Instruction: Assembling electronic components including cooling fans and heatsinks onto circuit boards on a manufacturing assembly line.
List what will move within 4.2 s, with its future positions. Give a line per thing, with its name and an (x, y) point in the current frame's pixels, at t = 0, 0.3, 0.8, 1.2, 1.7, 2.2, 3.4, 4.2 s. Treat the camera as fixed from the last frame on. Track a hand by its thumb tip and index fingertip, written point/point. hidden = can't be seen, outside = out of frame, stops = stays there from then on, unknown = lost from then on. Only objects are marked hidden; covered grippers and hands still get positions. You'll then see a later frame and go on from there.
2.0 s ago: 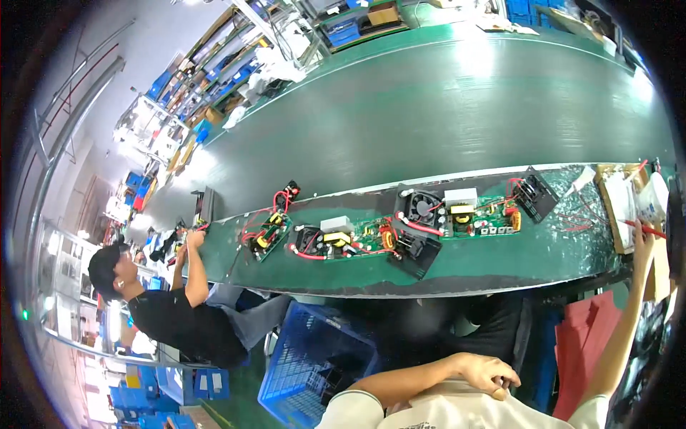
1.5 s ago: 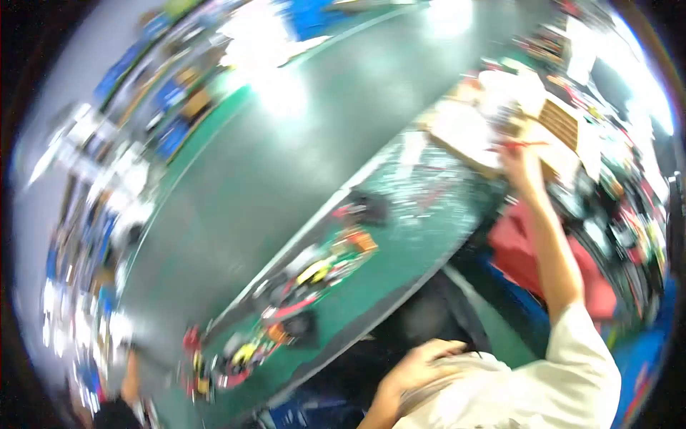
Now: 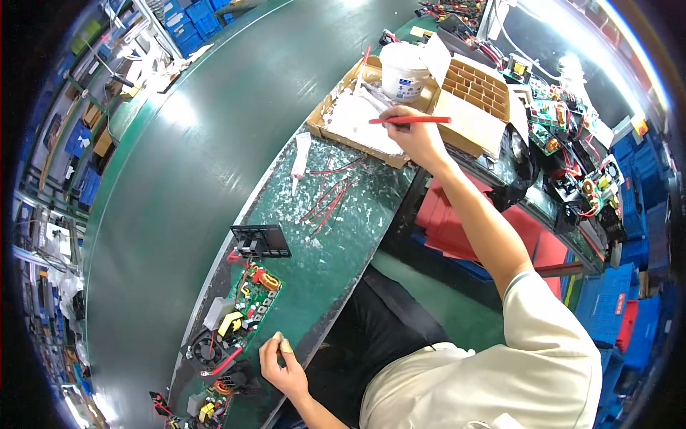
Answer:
red-handled brush: (408, 120) (410, 113) (402, 115) (409, 104) (409, 118) (327, 247) (257, 367) (249, 353)
left hand: (283, 342)/(278, 336) (283, 342)/(278, 337) (284, 343)/(279, 338) outside (218, 418)/(216, 407) (380, 386)/(375, 366) (287, 321)/(244, 316) (289, 322)/(243, 317)
right hand: (387, 125)/(387, 119) (392, 122)/(391, 115) (387, 121)/(386, 115) (393, 113)/(393, 109) (399, 119)/(398, 113) (354, 201)/(346, 189) (275, 299)/(269, 291) (268, 283)/(261, 273)

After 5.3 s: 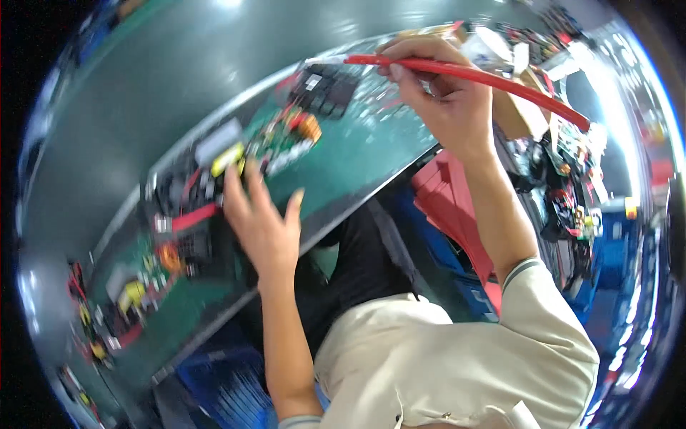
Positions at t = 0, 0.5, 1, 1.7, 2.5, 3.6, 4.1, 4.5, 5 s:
red-handled brush: (461, 72) (463, 107) (457, 91) stops
green circuit board with fan and socket panel: (242, 153) (242, 153) (242, 153) (175, 66) (124, 97) stops
green circuit board with fan and socket panel: (139, 290) (139, 290) (139, 290) (139, 290) (139, 294) (218, 205) (226, 199) (218, 204) (180, 221)
left hand: (292, 196)/(250, 163) (154, 221)/(113, 189) (167, 189)/(136, 169) (129, 83)/(103, 82) (119, 328)/(95, 312) (163, 181)/(161, 141) (215, 209)/(196, 167) (164, 180)/(152, 136) (127, 256)/(82, 243)
right hand: (397, 67)/(390, 49) (459, 96)/(454, 80) (385, 121)/(391, 87) (260, 19)/(263, 25) (216, 243)/(211, 196) (368, 204)/(349, 192) (353, 162)/(340, 150) (362, 179)/(343, 146) (313, 94)/(302, 60)

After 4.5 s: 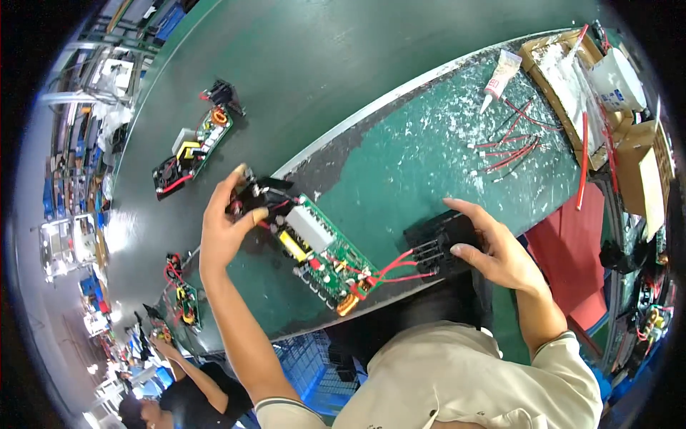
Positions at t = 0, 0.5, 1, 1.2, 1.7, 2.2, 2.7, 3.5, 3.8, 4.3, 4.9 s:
green circuit board with fan and socket panel: (313, 250) (276, 261) (287, 260) (289, 260) (295, 249) (284, 263) (281, 276) (283, 264) (285, 264) (275, 278) (287, 272)
left hand: (261, 211)/(243, 167) (227, 273)/(183, 260) (254, 293)/(225, 288) (250, 301)/(224, 297) (242, 303)/(225, 297) (242, 303)/(222, 296) (256, 331)/(235, 321) (433, 378)/(441, 353) (395, 344)/(397, 327) (384, 428)/(414, 421) (300, 289)/(275, 265)
right hand: (460, 247)/(450, 205) (417, 155)/(404, 104) (408, 165)/(412, 133) (418, 181)/(421, 153) (498, 63)/(504, 55) (401, 182)/(412, 145) (393, 175)/(386, 158) (401, 181)/(417, 141) (400, 187)/(406, 153) (379, 175)/(377, 138) (387, 187)/(400, 150)

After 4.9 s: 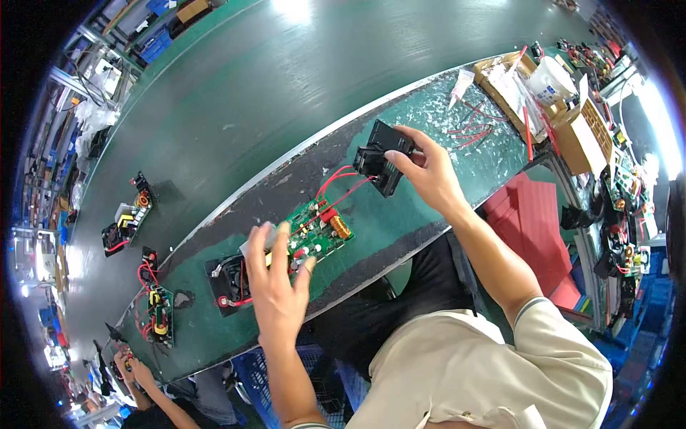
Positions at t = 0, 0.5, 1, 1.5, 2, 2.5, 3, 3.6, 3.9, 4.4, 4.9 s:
green circuit board with fan and socket panel: (292, 246) (287, 243) (291, 245) (300, 228) (298, 231) (299, 232) (300, 227) (296, 230) stops
left hand: (306, 262)/(286, 229) (287, 257)/(275, 214) (282, 241)/(274, 205) (288, 213)/(283, 185) (291, 218)/(283, 191) (294, 218)/(283, 194) (334, 242)/(301, 204) (349, 232)/(295, 197) (351, 230)/(296, 196) (356, 227)/(298, 194) (374, 211)/(310, 180)
right hand: (389, 156)/(395, 132) (391, 181)/(392, 170) (387, 153)/(389, 146) (392, 133)/(399, 130) (393, 137)/(395, 132) (395, 142)/(398, 139) (359, 224)/(335, 194) (369, 216)/(351, 182) (373, 210)/(351, 181) (376, 207)/(356, 180) (391, 185)/(378, 161)

